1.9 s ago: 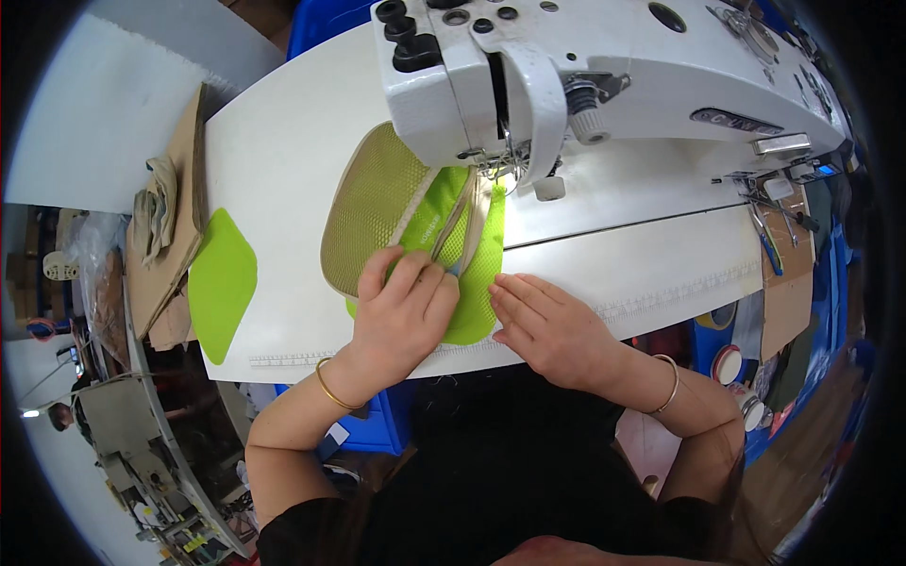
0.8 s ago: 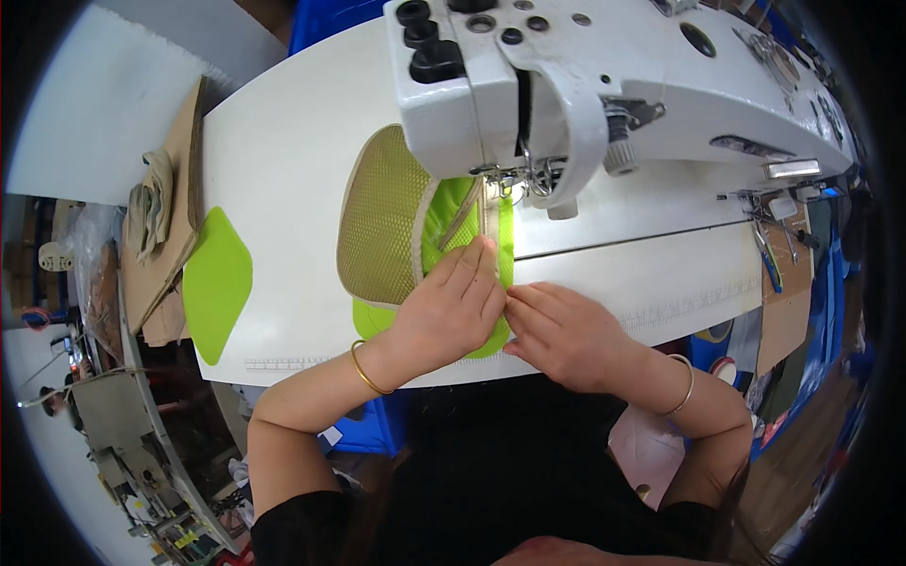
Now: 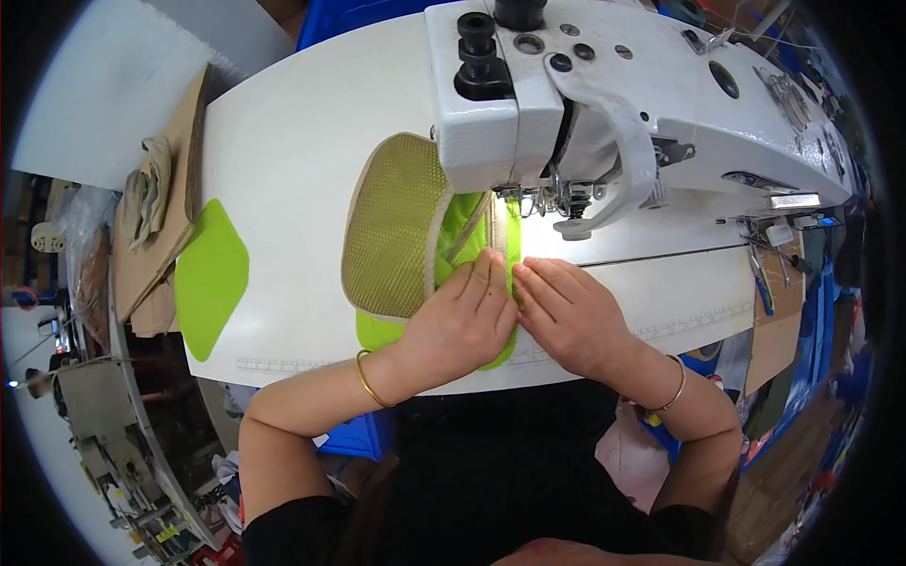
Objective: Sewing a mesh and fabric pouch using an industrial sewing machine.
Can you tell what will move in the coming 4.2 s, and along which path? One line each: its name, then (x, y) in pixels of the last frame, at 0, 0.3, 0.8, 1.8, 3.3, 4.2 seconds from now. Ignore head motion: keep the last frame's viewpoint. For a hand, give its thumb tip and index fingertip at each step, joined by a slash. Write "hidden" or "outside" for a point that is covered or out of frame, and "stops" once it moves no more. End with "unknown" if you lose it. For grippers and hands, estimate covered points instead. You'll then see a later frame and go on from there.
left hand: (493, 313)/(493, 286) (486, 316)/(492, 287) (499, 320)/(499, 287) (497, 314)/(499, 279) (440, 317)/(459, 301) (450, 334)/(449, 283)
right hand: (523, 318)/(522, 281) (511, 325)/(514, 288) (521, 324)/(521, 287) (518, 326)/(524, 290) (507, 266)/(501, 261) (496, 259)/(503, 258)

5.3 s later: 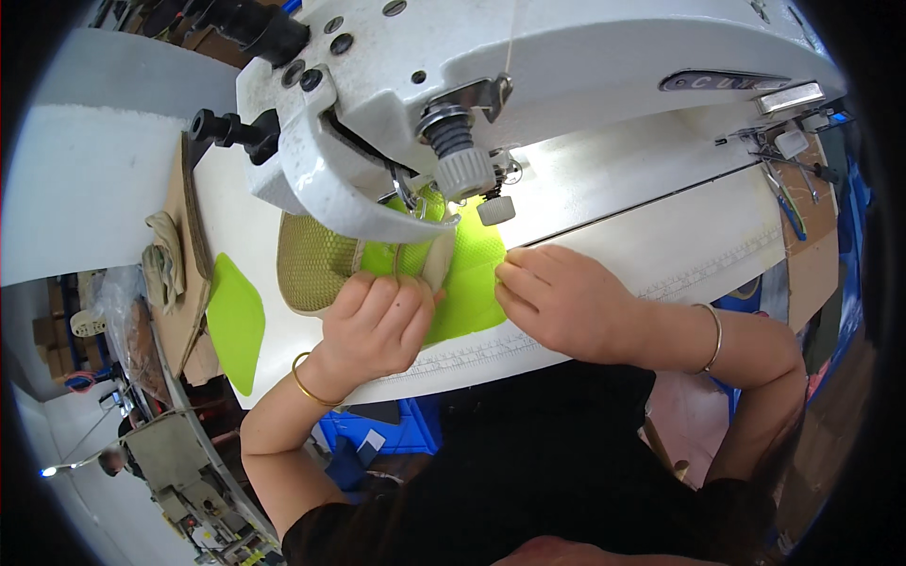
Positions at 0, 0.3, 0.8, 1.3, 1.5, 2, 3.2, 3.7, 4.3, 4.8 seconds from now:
lime green fabric pouch with olive mesh panel: (392, 252) (401, 258) (407, 265) (416, 257) (422, 252) (424, 236) (390, 189) (384, 207) (364, 214) (366, 234)
left hand: (410, 297)/(411, 287) (445, 318)/(451, 292) (468, 325)/(469, 297) (489, 323)/(492, 292) (496, 322)/(497, 290) (501, 322)/(499, 290) (473, 244)/(471, 222) (440, 271)/(449, 243) (439, 232)/(441, 217) (448, 254)/(453, 236)
right hand: (527, 313)/(521, 301) (528, 320)/(515, 294) (525, 318)/(511, 293) (536, 316)/(518, 292) (544, 311)/(523, 288) (550, 297)/(526, 281) (523, 234)/(516, 228) (513, 236)/(507, 228) (530, 248)/(529, 239) (527, 256)/(523, 245)

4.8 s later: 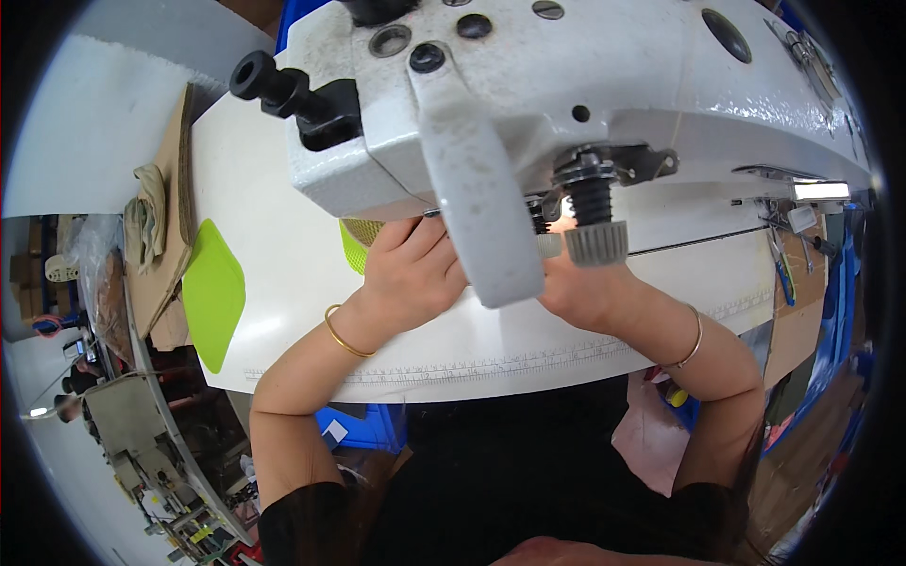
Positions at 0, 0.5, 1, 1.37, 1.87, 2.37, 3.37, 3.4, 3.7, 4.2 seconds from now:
lime green fabric pouch with olive mesh panel: (371, 226) (372, 226) (370, 192) (361, 222) (372, 227) (400, 167) (350, 169) (351, 167) (366, 165) (346, 177)
left hand: (453, 262)/(462, 245) (460, 251)/(465, 241) (471, 251)/(483, 237) (454, 253)/(463, 231) (477, 260)/(481, 243) (480, 265)/(485, 250) (439, 239)/(446, 218) (440, 237)/(446, 216) (455, 233)/(461, 221) (462, 230)/(471, 214)
right hand: (532, 277)/(530, 265) (519, 280)/(505, 261) (538, 285)/(521, 274) (522, 278)/(512, 262) (528, 279)/(517, 266) (519, 267)/(510, 244) (537, 253)/(538, 253) (538, 255)/(537, 254) (535, 251)/(527, 247) (494, 280)/(477, 242)

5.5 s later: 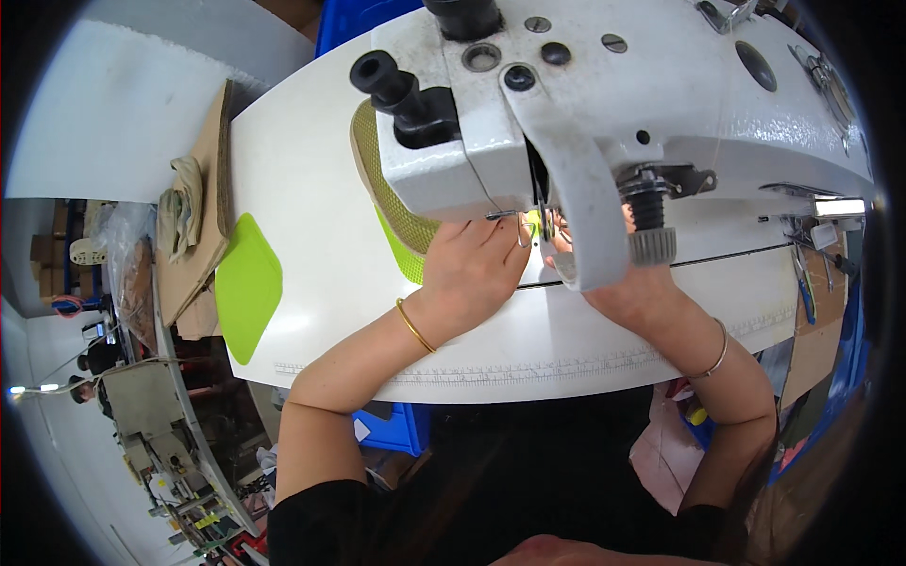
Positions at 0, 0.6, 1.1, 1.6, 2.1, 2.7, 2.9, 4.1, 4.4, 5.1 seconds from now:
lime green fabric pouch with olive mesh panel: (402, 209) (402, 208) (406, 208) (420, 188) (411, 178) (413, 215) (414, 215) (418, 217) (421, 215) (426, 212)
left hand: (511, 253)/(517, 234) (501, 244)/(510, 227) (500, 245)/(510, 228) (496, 240)/(500, 229) (492, 218)/(497, 208) (506, 223)/(499, 225) (502, 230)/(501, 229) (515, 246)/(515, 232) (512, 236)/(523, 220) (463, 244)/(486, 220)
right hand: (560, 258)/(568, 238) (558, 265)/(566, 240) (556, 262)/(561, 230) (528, 308)/(523, 288) (412, 330)/(420, 264) (459, 378)/(456, 312) (479, 361)/(475, 317) (551, 265)/(563, 253) (552, 263)/(564, 251) (562, 184)/(561, 187)

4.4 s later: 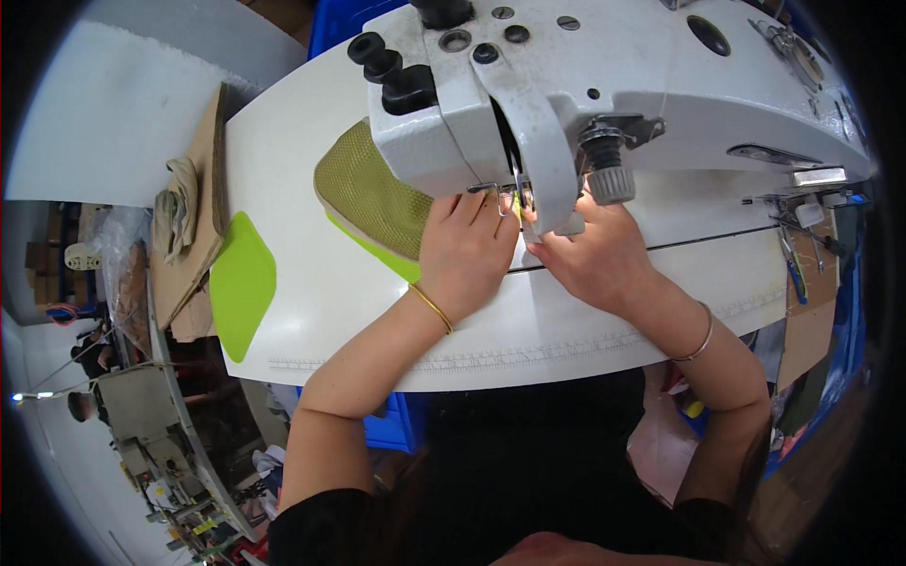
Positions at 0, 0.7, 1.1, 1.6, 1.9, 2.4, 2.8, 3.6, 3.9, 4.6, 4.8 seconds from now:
left hand: (499, 226)/(509, 210) (451, 233)/(473, 209) (455, 237)/(476, 212) (482, 232)/(482, 220) (486, 233)/(500, 218) (495, 252)/(499, 229) (488, 251)/(496, 232) (495, 245)/(497, 226) (488, 245)/(488, 222) stops
right hand: (539, 251)/(550, 238) (545, 173)/(545, 177) (486, 313)/(489, 271) (502, 320)/(499, 269) (507, 319)/(504, 274) (508, 320)/(506, 281) (503, 324)/(496, 283) (511, 320)/(504, 281) (504, 316)/(499, 273) stops

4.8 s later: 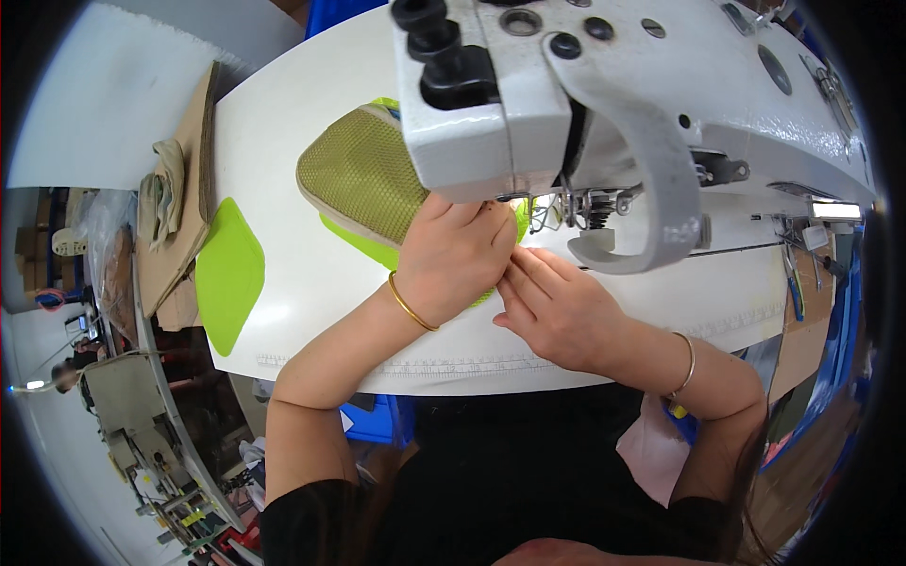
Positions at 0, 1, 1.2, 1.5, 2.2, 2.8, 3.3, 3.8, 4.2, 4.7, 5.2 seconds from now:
lime green fabric pouch with olive mesh panel: (405, 201) (404, 202) (411, 203) (413, 203) (411, 204) (420, 224) (423, 232) (421, 232) (414, 235) stops
left hand: (494, 243)/(496, 224) (500, 247)/(504, 220) (501, 242)/(501, 221) (509, 233)/(506, 219) (508, 238)/(507, 219) (485, 213)/(470, 187) (470, 197)/(475, 182) (463, 279)/(486, 242) (460, 260)/(480, 236) (485, 258)/(498, 232) (524, 240)/(502, 214)

